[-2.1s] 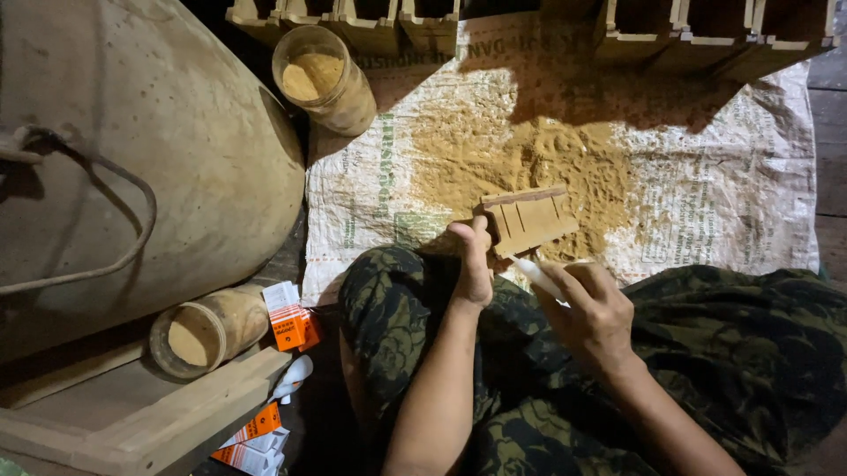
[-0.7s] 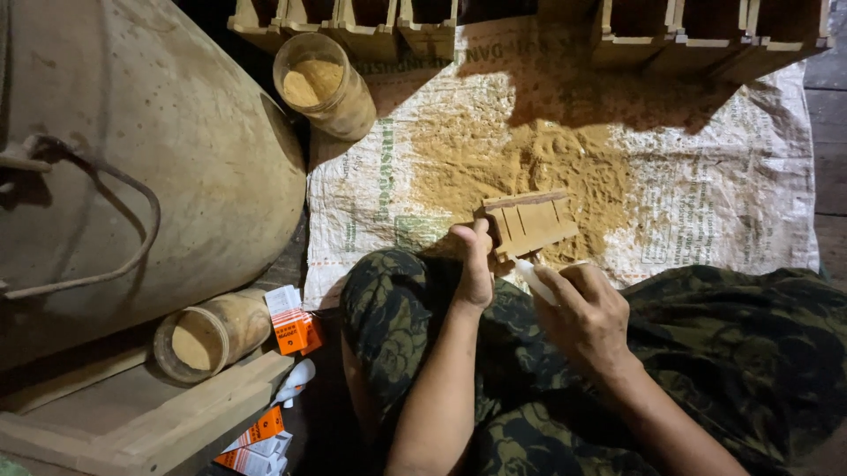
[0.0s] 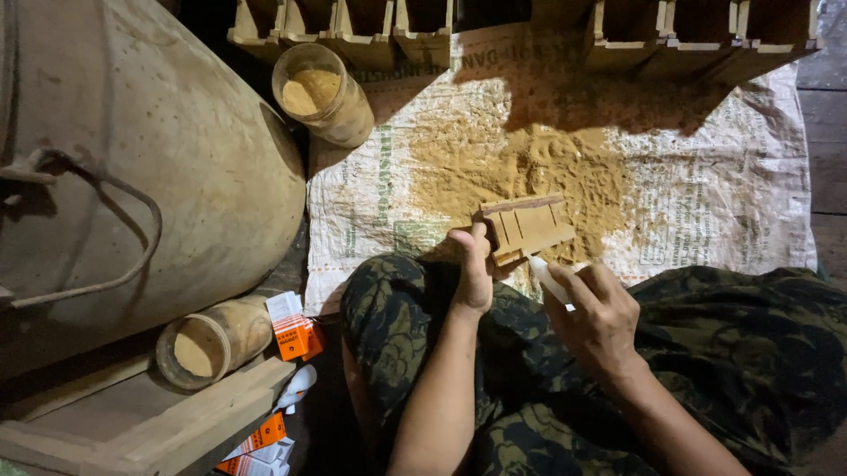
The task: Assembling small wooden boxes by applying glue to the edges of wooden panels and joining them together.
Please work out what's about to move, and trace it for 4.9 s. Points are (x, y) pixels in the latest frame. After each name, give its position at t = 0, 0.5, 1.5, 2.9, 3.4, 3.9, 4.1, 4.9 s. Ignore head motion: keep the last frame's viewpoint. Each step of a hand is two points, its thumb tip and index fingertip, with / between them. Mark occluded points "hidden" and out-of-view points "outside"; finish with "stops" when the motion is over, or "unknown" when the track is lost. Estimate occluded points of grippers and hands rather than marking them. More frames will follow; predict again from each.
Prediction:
small grooved wooden box: (527, 229) (526, 230) (524, 228) (477, 196) (491, 193) (520, 200) (543, 207) (459, 202)
small white glue bottle: (549, 279) (560, 274) (579, 268) (636, 223) (644, 213) stops
left hand: (449, 233)/(493, 201) (449, 233)/(496, 204) (451, 234)/(480, 206) (503, 229)/(462, 208) (486, 229)/(469, 209) (508, 241)/(495, 227) (534, 243)/(524, 229) (433, 214)/(433, 213)
right hand: (551, 279)/(551, 272) (561, 280)/(564, 271) (577, 265)/(580, 266) (618, 233)/(641, 226) (643, 228)/(650, 208) (650, 216)/(640, 211) (586, 208)/(572, 225) (558, 216)/(564, 199)

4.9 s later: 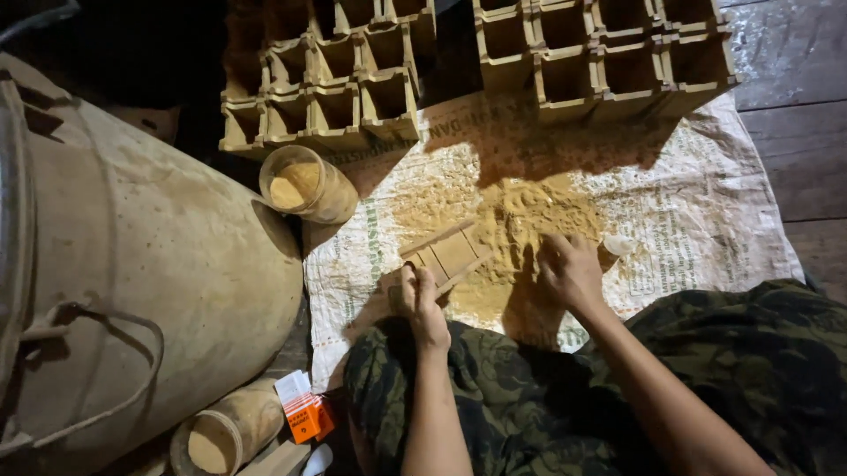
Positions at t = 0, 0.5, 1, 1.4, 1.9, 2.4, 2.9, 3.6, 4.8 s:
small grooved wooden box: (446, 258) (468, 257) (485, 263) (487, 264) (492, 265) stops
left hand: (422, 273)/(423, 271) (434, 263)/(427, 259) (458, 269)/(453, 261) (456, 270)/(453, 260) (458, 268)/(464, 265) (460, 270)/(465, 264) (460, 270)/(473, 278) (464, 262)/(457, 262) (458, 262)/(451, 257)
right hand: (540, 258)/(543, 242) (517, 241)/(520, 234) (526, 282)/(527, 271) (524, 280)/(528, 263) (520, 290)/(529, 265) (516, 286)/(527, 269) (505, 291)/(523, 268) stops

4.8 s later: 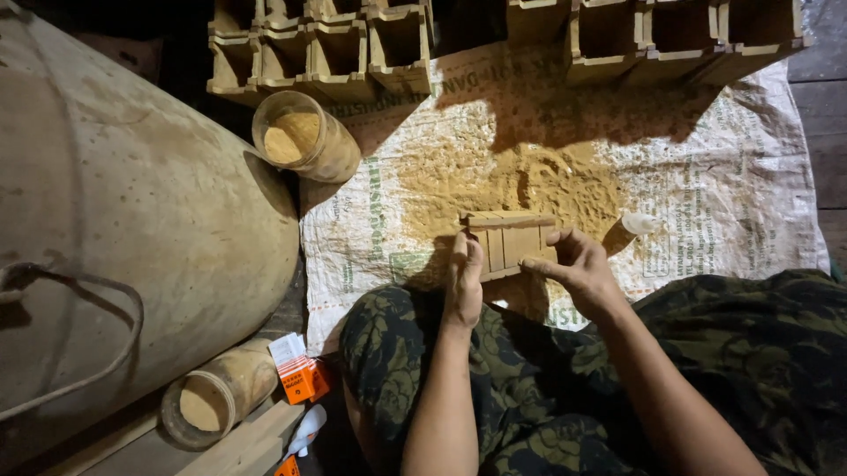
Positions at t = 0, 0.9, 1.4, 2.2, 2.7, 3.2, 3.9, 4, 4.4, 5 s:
left hand: (471, 238)/(461, 229) (458, 247)/(461, 226) (464, 241)/(459, 231) (466, 239)/(458, 228) (462, 240)/(459, 226) (463, 239)/(458, 226) (451, 241)/(449, 226) (454, 242)/(452, 226) (455, 247)/(454, 226) (454, 232)/(450, 213)
right hand: (521, 269)/(544, 243) (538, 263)/(548, 233) (525, 269)/(550, 236) (525, 266)/(563, 221) (516, 266)/(556, 219) (512, 272)/(553, 220) (559, 246)/(573, 213) (557, 262)/(560, 238) (558, 252)/(561, 255) (490, 276)/(490, 266)

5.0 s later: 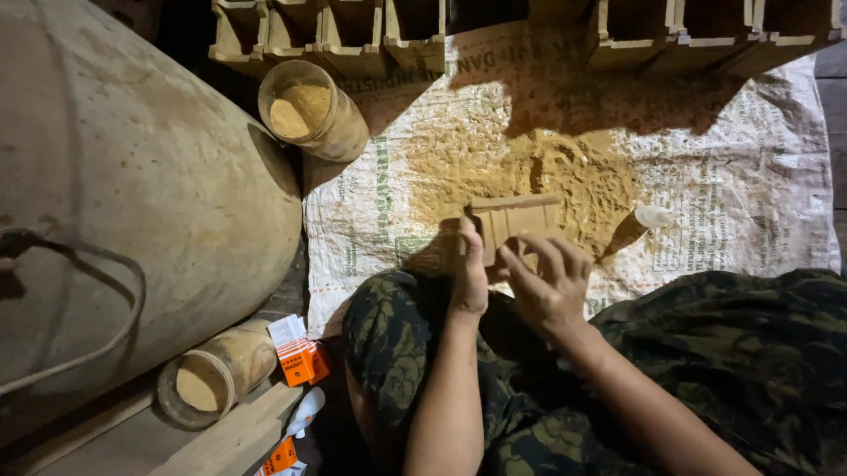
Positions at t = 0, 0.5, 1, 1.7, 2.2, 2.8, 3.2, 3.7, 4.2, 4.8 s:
small grooved wooden box: (515, 226) (494, 217) (515, 225) (518, 226) (522, 229) stops
left hand: (467, 219)/(461, 199) (440, 232)/(443, 215) (460, 231)/(465, 209) (468, 217)/(475, 186) (469, 224)/(477, 198) (476, 229)/(491, 201) (470, 222)/(492, 191) (482, 229)/(494, 203) (461, 233)/(488, 200) (455, 237)/(473, 211)
right hand: (501, 265)/(502, 255) (543, 262)/(540, 238) (541, 236)/(551, 242) (486, 287)/(489, 261) (502, 289)/(505, 269) (500, 296)/(498, 272) (502, 298)/(499, 270) (496, 303)/(490, 280) (500, 297)/(501, 265) (507, 293)/(508, 256)

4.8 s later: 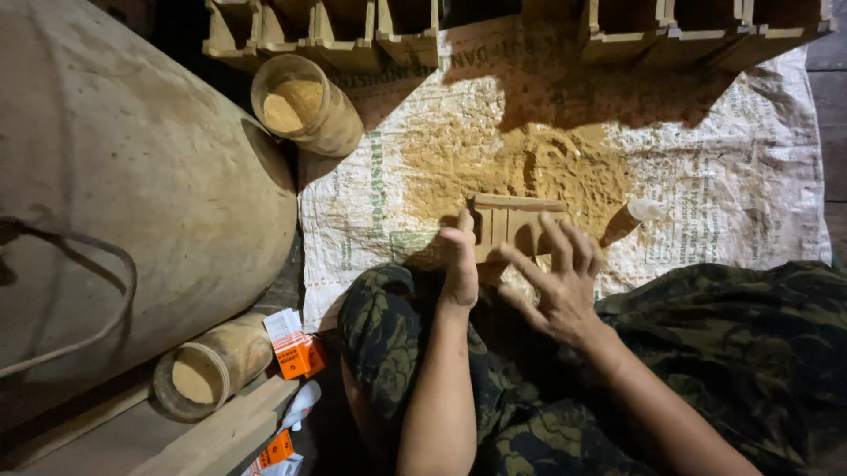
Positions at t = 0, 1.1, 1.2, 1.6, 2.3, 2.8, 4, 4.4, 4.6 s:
small grooved wooden box: (517, 227) (502, 222) (503, 222) (504, 224) (492, 218) (503, 223) (512, 228) stops
left hand: (449, 231)/(467, 206) (438, 227)/(457, 205) (430, 234)/(450, 206) (428, 237)/(450, 209) (415, 236)/(434, 209) (432, 234)/(447, 208) (448, 232)/(463, 205) (443, 230)/(459, 203) (441, 233)/(458, 206)
right hand: (500, 286)/(500, 249) (555, 255)/(555, 245) (558, 256)/(555, 243) (544, 260)/(549, 258) (536, 249)/(535, 244) (529, 249)/(542, 232) (541, 246)/(555, 227) (544, 254)/(559, 225) (550, 250)/(563, 226)

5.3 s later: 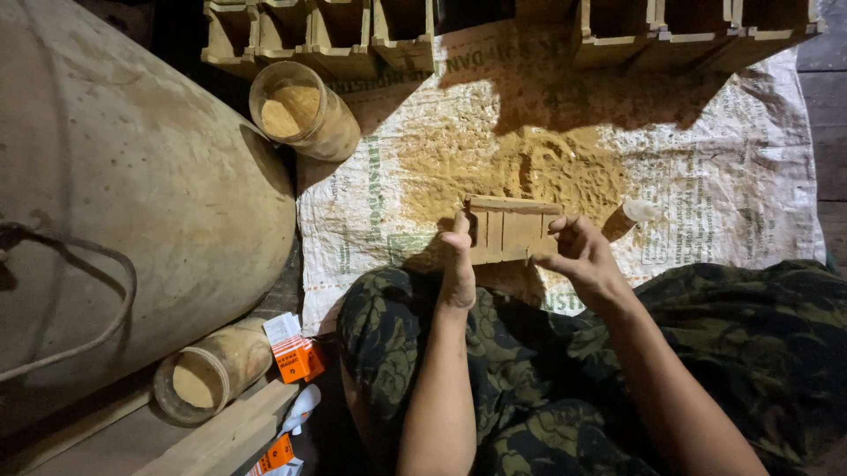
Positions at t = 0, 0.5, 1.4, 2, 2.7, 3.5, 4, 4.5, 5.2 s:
left hand: (446, 234)/(460, 209) (450, 233)/(463, 209) (438, 233)/(451, 206) (449, 232)/(464, 205) (460, 227)/(468, 208) (442, 233)/(457, 208) (452, 230)/(460, 208) (444, 223)/(459, 188) (444, 228)/(452, 204)
right hand: (535, 257)/(559, 227) (527, 257)/(556, 226) (556, 244)/(559, 240) (547, 259)/(560, 234) (555, 244)/(573, 225) (567, 259)/(565, 237) (562, 242)/(569, 243) (528, 266)/(515, 252) (534, 266)/(519, 260)

